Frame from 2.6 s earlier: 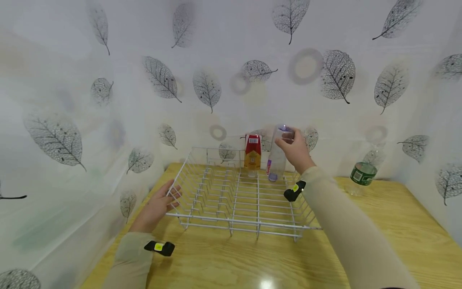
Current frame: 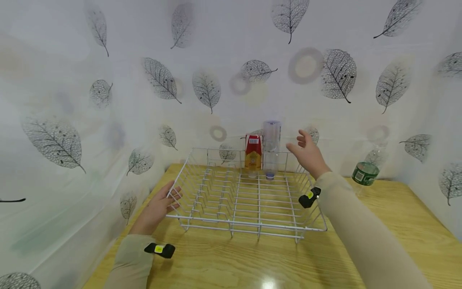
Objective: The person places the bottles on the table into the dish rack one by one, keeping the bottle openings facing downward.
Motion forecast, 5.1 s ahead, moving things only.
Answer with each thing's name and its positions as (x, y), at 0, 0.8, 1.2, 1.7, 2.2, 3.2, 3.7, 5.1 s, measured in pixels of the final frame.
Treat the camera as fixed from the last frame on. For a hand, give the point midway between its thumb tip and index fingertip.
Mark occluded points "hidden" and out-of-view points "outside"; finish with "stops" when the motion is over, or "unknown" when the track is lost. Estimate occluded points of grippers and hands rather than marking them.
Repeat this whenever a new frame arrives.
right hand: (294, 135) (319, 139) (332, 144) (353, 158) (372, 174) (374, 182) (371, 179) (359, 175)

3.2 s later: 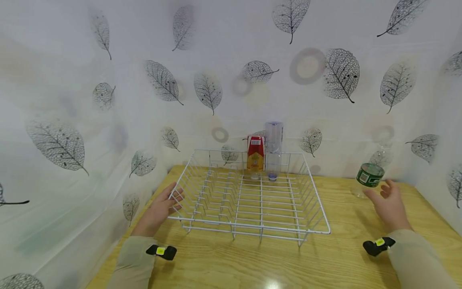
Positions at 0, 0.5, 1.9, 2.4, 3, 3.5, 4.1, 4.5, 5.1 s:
clear bottle with green label: (371, 173) (371, 172) (368, 170) (365, 169) (364, 169) (344, 166) (322, 166) (306, 170) (293, 174)
left hand: (174, 190) (174, 191) (174, 190) (174, 190) (174, 190) (173, 189) (175, 184) (177, 179) (199, 174)
right hand: (379, 183) (376, 180) (363, 176) (360, 175) (358, 173) (344, 172) (324, 171) (308, 174) (300, 177)

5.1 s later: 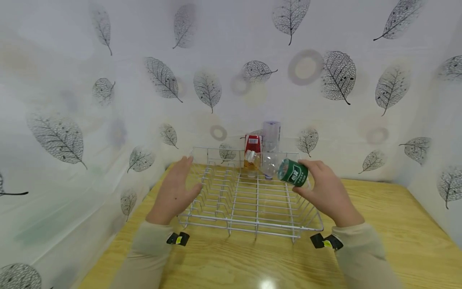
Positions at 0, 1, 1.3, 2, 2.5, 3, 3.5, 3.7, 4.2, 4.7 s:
clear bottle with green label: (289, 171) (278, 179) (275, 181) (268, 189) (267, 186) (269, 185) (270, 188) (273, 188) (277, 188) (286, 187)
left hand: (197, 171) (244, 179) (258, 183) (266, 189) (264, 189) (266, 188) (269, 190) (272, 191) (276, 193) (271, 192)
right hand: (296, 175) (287, 181) (286, 182) (275, 189) (278, 181) (291, 167) (286, 168) (278, 171) (275, 176) (288, 167)

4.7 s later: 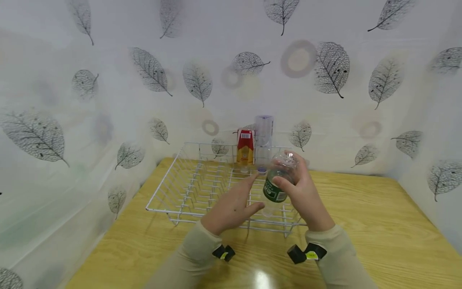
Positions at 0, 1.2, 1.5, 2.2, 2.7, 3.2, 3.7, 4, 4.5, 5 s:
clear bottle with green label: (278, 184) (286, 182) (286, 182) (289, 180) (297, 175) (299, 165) (295, 156) (291, 147) (286, 143) (282, 144)
left hand: (262, 189) (196, 178) (175, 177) (161, 180) stops
right hand: (280, 163) (289, 161) (290, 160) (293, 159) (305, 154) (305, 143) (300, 132) (297, 125) (291, 121) (286, 125)

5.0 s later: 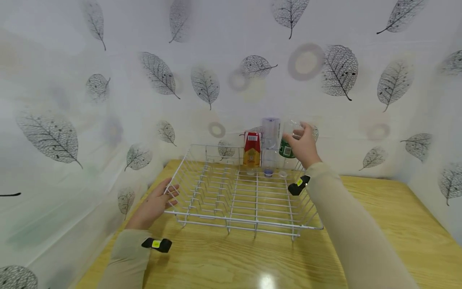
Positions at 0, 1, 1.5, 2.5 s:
right hand: (293, 127) (292, 128) (294, 130) (306, 131)

